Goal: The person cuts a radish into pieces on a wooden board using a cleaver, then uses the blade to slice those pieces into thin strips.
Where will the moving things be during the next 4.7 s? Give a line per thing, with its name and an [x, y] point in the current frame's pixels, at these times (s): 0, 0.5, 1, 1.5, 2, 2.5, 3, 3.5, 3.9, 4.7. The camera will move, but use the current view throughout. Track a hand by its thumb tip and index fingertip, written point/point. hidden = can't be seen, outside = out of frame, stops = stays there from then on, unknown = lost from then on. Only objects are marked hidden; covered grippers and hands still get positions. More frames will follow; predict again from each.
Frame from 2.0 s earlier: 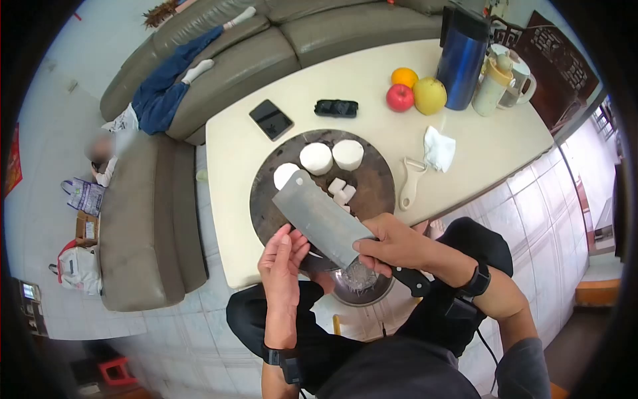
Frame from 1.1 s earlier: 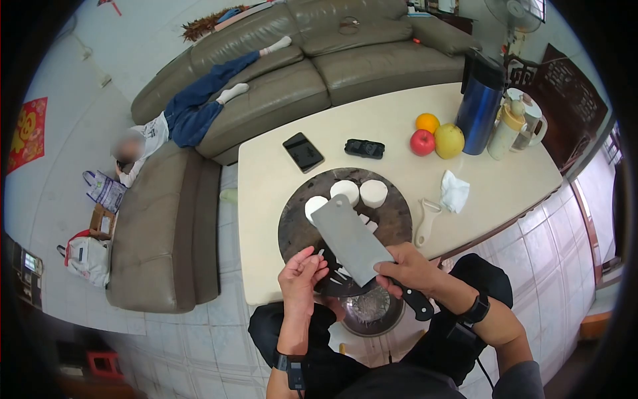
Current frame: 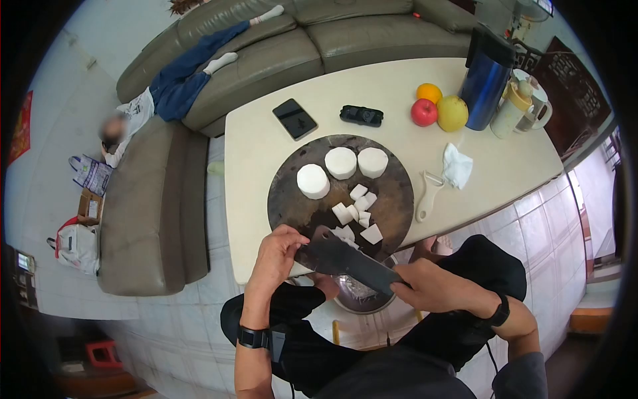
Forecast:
steel cleaver with black handle: [354, 262] [368, 264] [365, 270] [359, 265] [353, 266] [349, 264] [332, 267] [336, 258] [350, 231] [359, 242]
thin white radish slice: [315, 251] [316, 255] [316, 253] [315, 253] hidden hidden hidden hidden hidden [329, 255]
left hand: [299, 246]/[304, 239] [311, 253]/[315, 244] [309, 252]/[303, 244] [308, 252]/[300, 243] [304, 268]/[311, 254] [303, 272]/[311, 255] [311, 275]/[310, 257] [307, 268]/[311, 256] [311, 247]/[314, 240] [318, 259]/[320, 253]
right hand: [395, 289]/[403, 287] [412, 290]/[420, 287] [398, 291]/[405, 288] [397, 282]/[406, 279] [393, 290]/[404, 289] [391, 290]/[395, 283] [378, 292]/[376, 283] [379, 287]/[379, 277] [393, 270]/[398, 261] [399, 276]/[404, 268]

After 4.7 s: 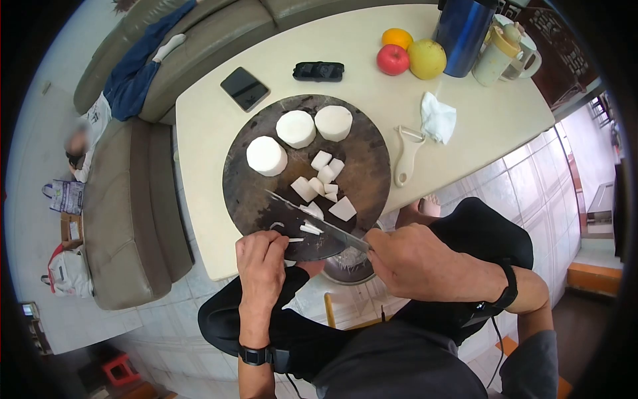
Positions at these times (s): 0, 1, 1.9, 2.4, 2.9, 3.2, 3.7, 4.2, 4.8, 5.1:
steel cleaver with black handle: [324, 226] [310, 246] [309, 254] [305, 251] [298, 244] [303, 250] [308, 249] [312, 252] [316, 267] [300, 262]
left hand: [284, 246]/[284, 241] [289, 259]/[287, 247] [291, 267]/[288, 253] [287, 269]/[286, 254] [289, 264]/[286, 253] [291, 264]/[286, 255] [288, 265]/[287, 257] [291, 265]/[287, 260] [292, 276]/[288, 259] [290, 273]/[288, 261]
right hand: [378, 263]/[383, 253] [378, 270]/[375, 259] [376, 273]/[369, 255] [376, 267]/[371, 253] [368, 266]/[361, 251] [377, 272]/[368, 255] [384, 269]/[376, 254] [389, 272]/[379, 255] [385, 286]/[383, 271] [371, 282]/[368, 271]

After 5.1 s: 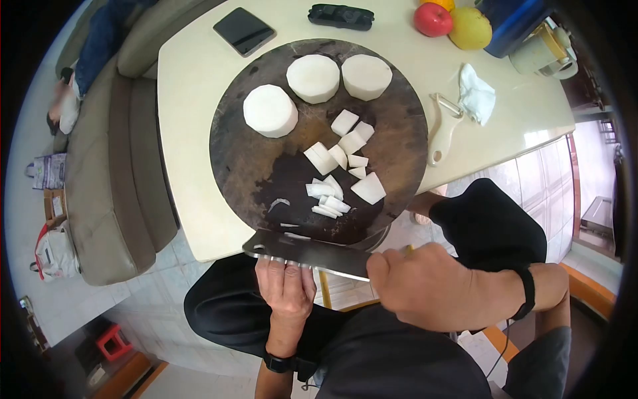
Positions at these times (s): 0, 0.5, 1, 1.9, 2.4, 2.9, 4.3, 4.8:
steel cleaver with black handle: [313, 255] [327, 261] [299, 255] [311, 227] [343, 183] [363, 173] [364, 200] [338, 248]
thin white radish slice: [324, 212] [324, 212] [324, 212] [324, 212] [324, 212] [324, 212] [308, 230] hidden
left hand: [296, 261]/[294, 248] [295, 264]/[295, 246] [304, 262]/[296, 249] [254, 223]/[251, 206] [277, 225]/[280, 206] [270, 203]/[272, 185] [294, 240]/[299, 236] [301, 255]/[304, 242]
right hand: [399, 285]/[399, 274] [411, 293]/[411, 279] [376, 284]/[374, 271] [374, 266]/[387, 280] [402, 240]/[410, 260] [418, 236]/[424, 255] [422, 254]/[426, 252] [426, 275]/[426, 261]

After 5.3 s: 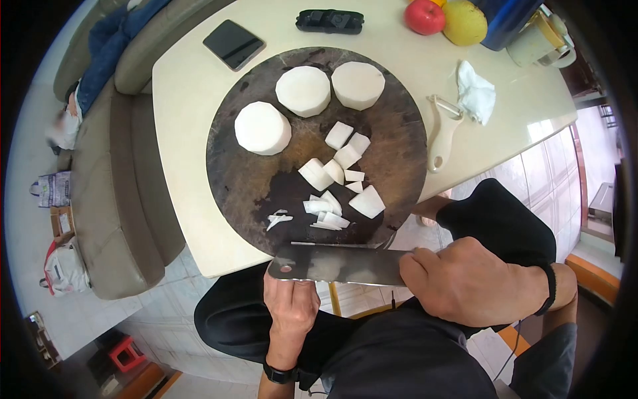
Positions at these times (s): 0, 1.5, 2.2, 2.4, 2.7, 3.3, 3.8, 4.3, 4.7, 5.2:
steel cleaver with black handle: [339, 265] [334, 265] [315, 262] [313, 253] [314, 254] [338, 208] [359, 192] [370, 180] [373, 182] [370, 188]
thin white radish slice: [326, 226] [326, 226] [326, 226] [326, 226] [326, 226] [326, 226] [326, 226] [326, 226] [324, 227] [309, 224]
left hand: [302, 274]/[307, 258] [302, 272]/[305, 264] [304, 272]/[304, 262] [284, 265]/[275, 251] [259, 254]/[256, 228] [299, 257]/[293, 232] [266, 222]/[255, 195] [301, 239]/[294, 219] [317, 239]/[315, 226] [293, 240]/[297, 232]
right hand: [432, 288]/[434, 273] [422, 283]/[422, 271] [402, 282]/[399, 275] [394, 280]/[398, 267] [385, 290]/[398, 292] [409, 263]/[421, 274] [427, 258]/[436, 270] [432, 248]/[438, 262] [437, 248]/[434, 255] [432, 253]/[428, 258]

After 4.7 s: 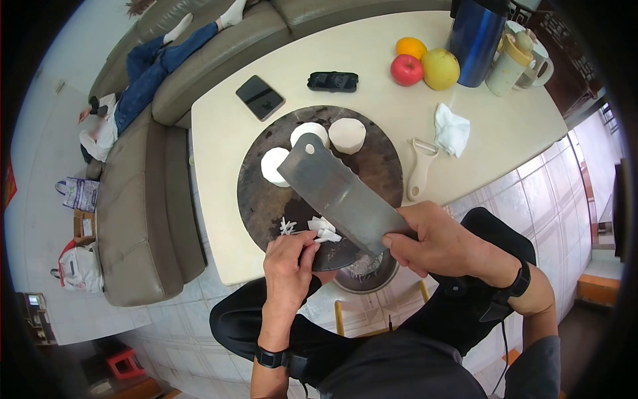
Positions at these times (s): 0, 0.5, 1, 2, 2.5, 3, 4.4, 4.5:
steel cleaver with black handle: [345, 197] [344, 201] [344, 207] [342, 210] [344, 213] [339, 222] [366, 265] [366, 264]
thin white radish slice: [322, 239] [310, 235] [308, 245] [317, 246] [320, 249] [315, 246] stops
left hand: [316, 247]/[314, 236] [298, 246]/[300, 239] [298, 248]/[300, 241] [298, 249]/[305, 241] [298, 265]/[311, 250] [300, 263]/[293, 250] [309, 267]/[309, 249] [308, 267]/[308, 248]
right hand: [392, 240]/[394, 249] [389, 244]/[389, 251] [390, 248]/[392, 251] [387, 253]/[387, 250] [389, 253]/[391, 252] [386, 262]/[396, 262] [429, 287]/[435, 283] [428, 285]/[434, 281]

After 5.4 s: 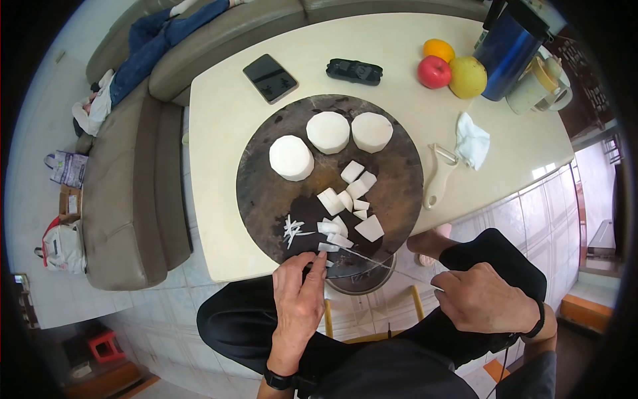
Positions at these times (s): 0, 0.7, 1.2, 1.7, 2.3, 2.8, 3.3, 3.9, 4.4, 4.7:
steel cleaver with black handle: [389, 268] [383, 271] [380, 265] [367, 279] [364, 276] [352, 277] [364, 278] [363, 270] [361, 278] [361, 281]
right hand: [446, 300]/[455, 294] [445, 303]/[450, 296] [442, 304]/[443, 290] [431, 321]/[434, 305] [426, 319]/[429, 305] [411, 317]/[415, 307] [427, 317]/[429, 302] [423, 314]/[422, 297] [422, 321]/[421, 306] [423, 323]/[423, 308]

